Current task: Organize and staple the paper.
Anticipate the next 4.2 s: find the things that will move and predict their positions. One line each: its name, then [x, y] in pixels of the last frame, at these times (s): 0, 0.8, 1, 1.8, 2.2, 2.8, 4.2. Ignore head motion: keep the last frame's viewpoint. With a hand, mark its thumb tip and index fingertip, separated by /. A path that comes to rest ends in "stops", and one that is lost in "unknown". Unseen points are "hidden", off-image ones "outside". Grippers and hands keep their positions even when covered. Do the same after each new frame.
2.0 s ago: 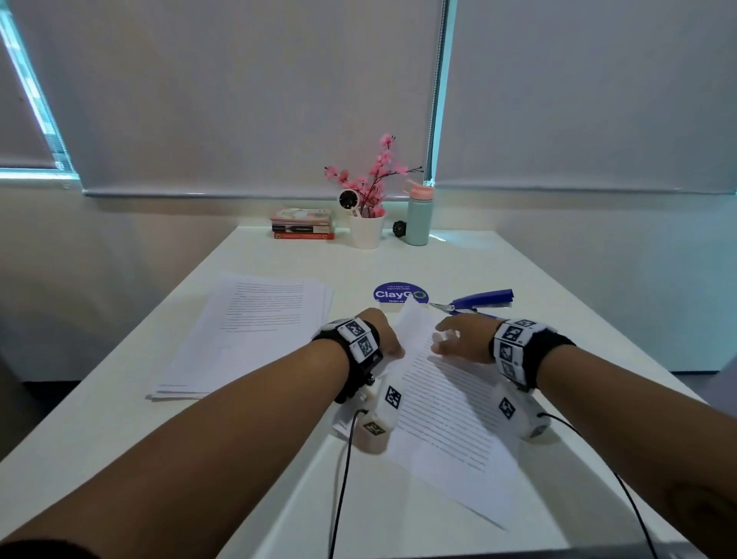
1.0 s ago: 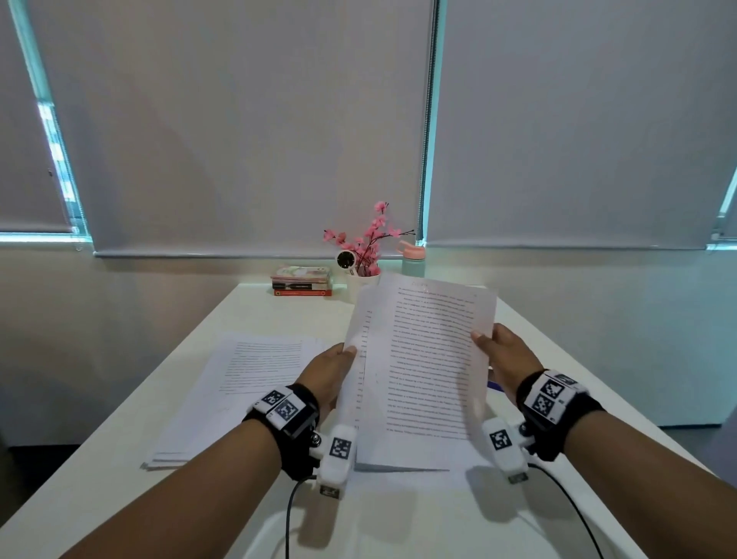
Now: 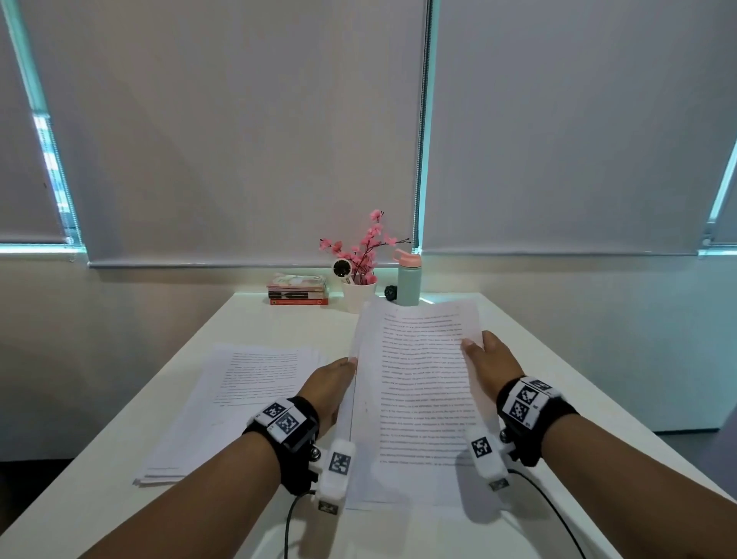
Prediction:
printed paper sheets: [417, 398] [418, 355] [416, 343] [421, 347] [378, 427] [378, 422] [412, 451]
blue stapler: [476, 386] [476, 386] [476, 386] [476, 386] [476, 386] [466, 325] [447, 321]
left hand: [357, 356]/[370, 367] [355, 332]/[360, 328] [355, 320]/[358, 334] [362, 351]/[356, 362] [333, 393]/[322, 402] [338, 402]/[325, 409] [368, 417]/[365, 428]
right hand: [469, 338]/[465, 344] [450, 323]/[454, 307] [443, 318]/[446, 308] [449, 342]/[444, 331] [462, 348]/[462, 338] [463, 316]/[472, 312] [452, 284]/[450, 304]

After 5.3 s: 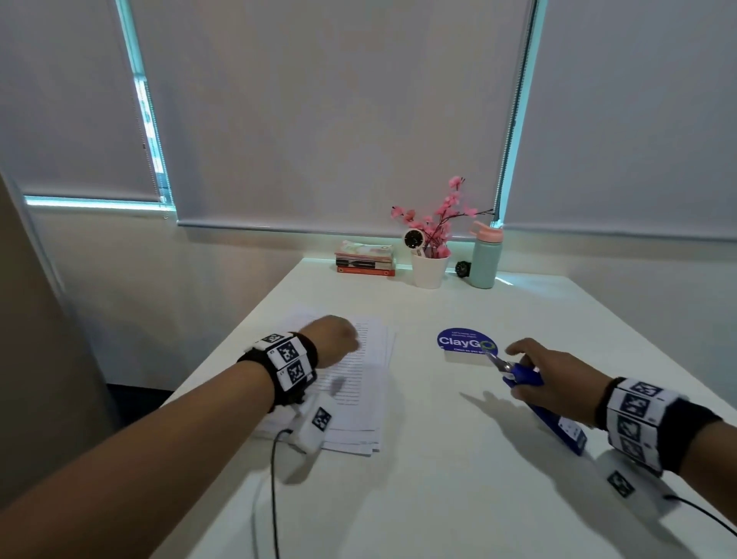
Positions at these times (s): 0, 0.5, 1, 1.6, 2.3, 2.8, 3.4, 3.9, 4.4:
printed paper sheets: [337, 378] [337, 378] [337, 378] [337, 378] [317, 371] [322, 371] [338, 364] stops
blue stapler: [539, 394] [507, 413] [498, 412] [486, 400] hidden hidden [429, 357] [452, 359] [406, 363]
left hand: [357, 339]/[351, 334] [476, 394]/[484, 391] [470, 416]/[458, 403] [486, 416]/[470, 408] [276, 345]/[264, 339] [293, 341]/[282, 341] [358, 415]/[363, 377] [365, 409]/[363, 383] [365, 409]/[357, 385]
right hand: [511, 391]/[505, 354] [473, 414]/[470, 334] [504, 394]/[476, 385] [490, 394]/[487, 388] [371, 355]/[382, 354] [367, 363]/[382, 369] [427, 369]/[426, 344] [437, 356]/[443, 355] [386, 365]/[410, 357]

